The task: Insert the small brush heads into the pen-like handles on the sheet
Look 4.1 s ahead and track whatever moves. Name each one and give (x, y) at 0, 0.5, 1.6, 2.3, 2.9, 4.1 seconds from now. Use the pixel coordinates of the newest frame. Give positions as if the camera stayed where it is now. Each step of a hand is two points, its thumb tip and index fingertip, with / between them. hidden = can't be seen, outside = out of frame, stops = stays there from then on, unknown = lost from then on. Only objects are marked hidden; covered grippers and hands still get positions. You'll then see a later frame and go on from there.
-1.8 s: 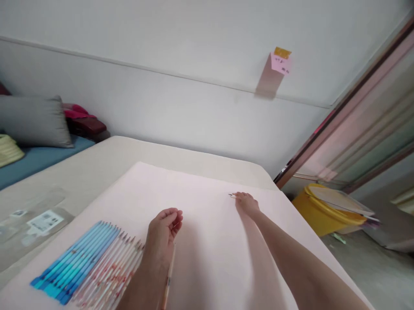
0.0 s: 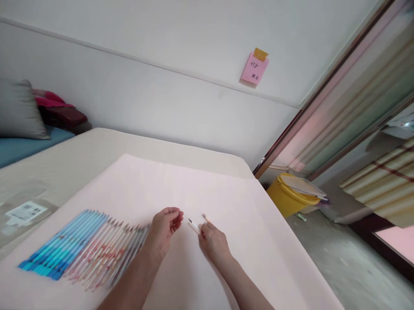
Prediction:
pale pink pen front section: (193, 228) (191, 230) (185, 220) (184, 216) (176, 212) (172, 213)
left hand: (180, 212)/(179, 211) (190, 226)/(187, 223) (185, 213)/(183, 213) (183, 211)/(182, 210) (174, 207)/(173, 207) (172, 208)/(171, 209)
right hand: (203, 234)/(201, 234) (197, 235)/(196, 238) (216, 186)/(214, 184) (216, 185)/(214, 187) (207, 230)/(203, 230) (200, 235)/(196, 241)

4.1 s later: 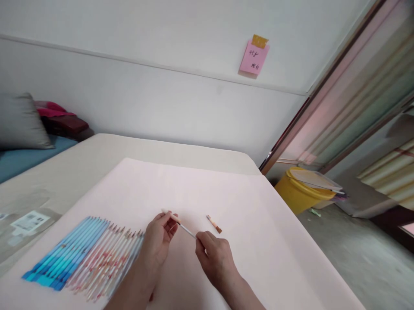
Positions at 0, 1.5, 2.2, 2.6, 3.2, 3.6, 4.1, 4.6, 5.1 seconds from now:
thin white insert with dark tip: (188, 232) (192, 232) (180, 220) stops
pale pink pen front section: (172, 217) (184, 227) (177, 217) stops
orange and brown pen handle: (214, 224) (214, 224) (214, 224) (214, 224) (214, 224) (214, 224) (214, 224) (214, 224) (208, 216)
small translucent pen cap: hidden hidden (223, 192) (209, 203) (208, 207) (207, 206) (208, 207) (204, 207) hidden
left hand: (172, 213)/(171, 213) (186, 223)/(184, 226) (176, 213)/(174, 214) stops
right hand: (202, 240)/(198, 247) (199, 229)/(200, 235) (223, 192)/(224, 195) (213, 205)/(211, 209) (210, 209)/(211, 212) (209, 208)/(209, 205) (209, 208)/(211, 207) (208, 212)/(206, 211) (209, 216)/(204, 215)

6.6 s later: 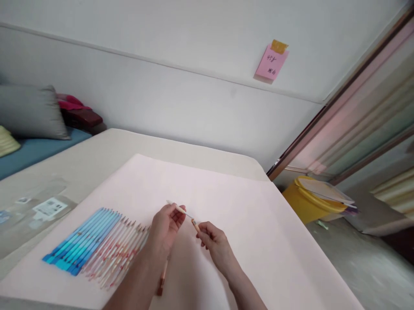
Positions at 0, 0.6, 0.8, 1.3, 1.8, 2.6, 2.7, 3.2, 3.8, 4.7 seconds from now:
pale pink pen front section: (178, 208) (191, 219) (194, 219) (195, 220) (191, 218) (191, 219) (190, 218) stops
orange and brown pen handle: (198, 230) (204, 238) (207, 243) (209, 239) (206, 239) (205, 242) (205, 242) (205, 243) (202, 240) (202, 240)
left hand: (177, 204)/(175, 206) (190, 211)/(190, 217) (194, 214)/(196, 219) (197, 215)/(197, 218) (195, 214)/(192, 212) (195, 214)/(190, 207) (195, 214)/(189, 208) (196, 215)/(186, 204) (189, 212)/(182, 204) (189, 213)/(183, 205)
right hand: (200, 233)/(197, 233) (207, 241)/(202, 242) (207, 242)/(201, 244) (207, 240)/(206, 247) (205, 240)/(204, 249) (205, 238)/(200, 246) (204, 239)/(200, 247) (205, 239)/(201, 248) (207, 235)/(199, 243) (206, 237)/(200, 242)

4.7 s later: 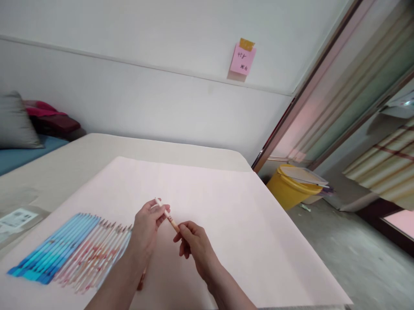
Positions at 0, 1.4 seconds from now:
pale pink pen front section: (164, 210) (172, 222)
orange and brown pen handle: (177, 228) (176, 250)
left hand: (166, 205)/(161, 200) (156, 200)/(152, 197)
right hand: (181, 226)/(178, 232) (174, 248)/(173, 241)

